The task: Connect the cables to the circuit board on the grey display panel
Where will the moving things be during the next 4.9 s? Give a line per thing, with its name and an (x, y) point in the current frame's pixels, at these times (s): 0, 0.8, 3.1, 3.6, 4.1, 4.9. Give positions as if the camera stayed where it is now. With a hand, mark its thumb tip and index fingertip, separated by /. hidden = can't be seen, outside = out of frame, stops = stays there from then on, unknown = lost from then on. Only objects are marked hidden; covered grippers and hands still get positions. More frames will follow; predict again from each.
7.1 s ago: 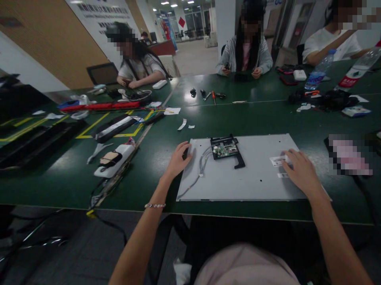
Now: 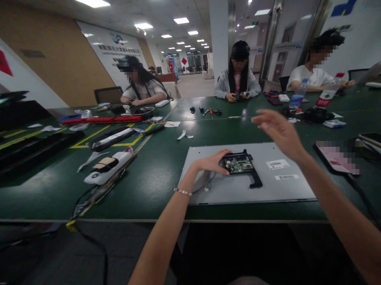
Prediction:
circuit board in black bracket: (239, 165) (240, 165) (245, 176) (245, 176) (245, 176) (238, 165)
right hand: (257, 138)/(250, 127) (248, 169)/(242, 148) (208, 220)/(185, 213) (201, 193)/(192, 188) (225, 172)/(215, 157) (249, 153)/(244, 151)

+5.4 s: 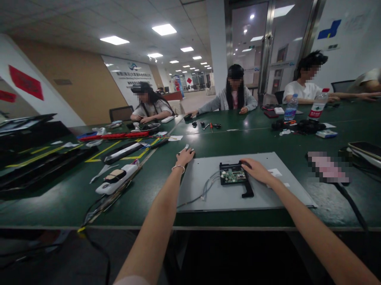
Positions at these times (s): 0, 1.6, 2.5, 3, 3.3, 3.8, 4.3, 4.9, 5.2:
strip of white tape: (187, 147) hidden (219, 156) (224, 155) (224, 158) (227, 164) (228, 163) (227, 163) hidden
right hand: (242, 165)/(239, 161) (243, 167)/(239, 161) (244, 169)/(240, 162) (233, 162)/(228, 157) (229, 163)/(225, 157) (232, 163)/(230, 164) (234, 161)/(231, 161) (234, 161)/(231, 161) (242, 160)/(238, 160)

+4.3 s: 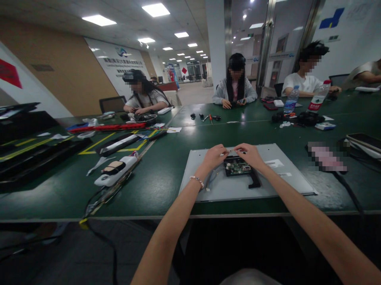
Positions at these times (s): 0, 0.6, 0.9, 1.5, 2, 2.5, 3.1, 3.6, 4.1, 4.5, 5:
grey cable bundle: (211, 177) (211, 177) (211, 177) (211, 177) (211, 177) (212, 177) (212, 173) (212, 176) (212, 176) (210, 182) (199, 191)
strip of white tape: (232, 153) (230, 153) hidden hidden hidden hidden (214, 154) (218, 169) (218, 170) (216, 168) (214, 166)
left hand: (227, 153)/(227, 155) (227, 154)/(228, 155) (226, 154)/(227, 155) (226, 154)/(227, 155) (229, 155)/(228, 155) (231, 156)/(233, 156) (209, 154)/(218, 152) (216, 167)/(218, 167) (219, 173)/(218, 167) (219, 173)/(220, 168) (218, 176)/(220, 173)
right hand: (237, 152)/(233, 152) (236, 152)/(233, 152) (244, 151)/(240, 151) (241, 156)/(238, 157) (240, 153)/(235, 151) (236, 156)/(231, 153) (228, 165)/(225, 167) (226, 171)/(225, 172) (224, 177)/(223, 180) (221, 198)/(219, 183) (224, 201)/(220, 186)

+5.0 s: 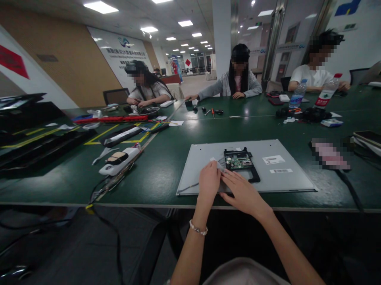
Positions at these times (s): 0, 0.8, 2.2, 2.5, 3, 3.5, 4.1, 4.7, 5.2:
grey display panel: (241, 168) (238, 167) (202, 157) stops
circuit board in black bracket: (239, 161) (239, 161) (193, 147) (192, 145) stops
grey cable bundle: (198, 184) (165, 161) (165, 161) (165, 161) (164, 159) stops
strip of white tape: (213, 160) (173, 147) (173, 147) (173, 147) (180, 140) (185, 135) stops
left hand: (217, 169)/(219, 166) (209, 169)/(215, 163) (204, 159)/(199, 147) (197, 152)/(193, 145) unknown
right hand: (222, 194)/(218, 179) (284, 188)/(283, 172) (232, 178)/(233, 167) (232, 178)/(232, 167) (232, 178)/(232, 167) (232, 178)/(231, 167) (232, 178)/(231, 167) (231, 178)/(230, 167) (229, 182)/(228, 169)

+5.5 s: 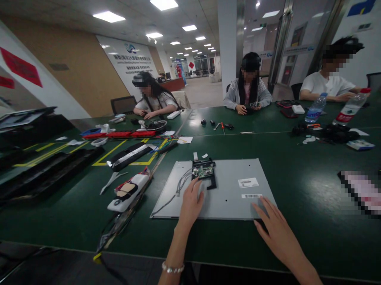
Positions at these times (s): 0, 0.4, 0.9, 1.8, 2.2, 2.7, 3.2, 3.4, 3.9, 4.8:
grey display panel: (215, 188) (215, 188) (219, 189) (242, 196) (249, 196) (258, 196) stops
circuit board in black bracket: (204, 171) (204, 171) (204, 171) (204, 171) (204, 171) (204, 171) (235, 175) (238, 175) (249, 181) (250, 183)
left hand: (201, 192)/(204, 182) (201, 193)/(204, 184) (203, 193)/(205, 185) (234, 206)/(231, 193) (246, 210)/(240, 193) (255, 209)/(247, 190) (231, 175)/(226, 159) (233, 182)/(231, 162) (242, 191)/(241, 168) (241, 190)/(238, 167)
right hand: (256, 224)/(253, 206) (258, 224)/(254, 206) (259, 224)/(255, 206) (295, 230)/(289, 212) (280, 198)/(273, 185) (262, 177)/(259, 168) (262, 176)/(259, 168) (263, 176)/(259, 167) (259, 184)/(255, 165) (259, 187)/(254, 169)

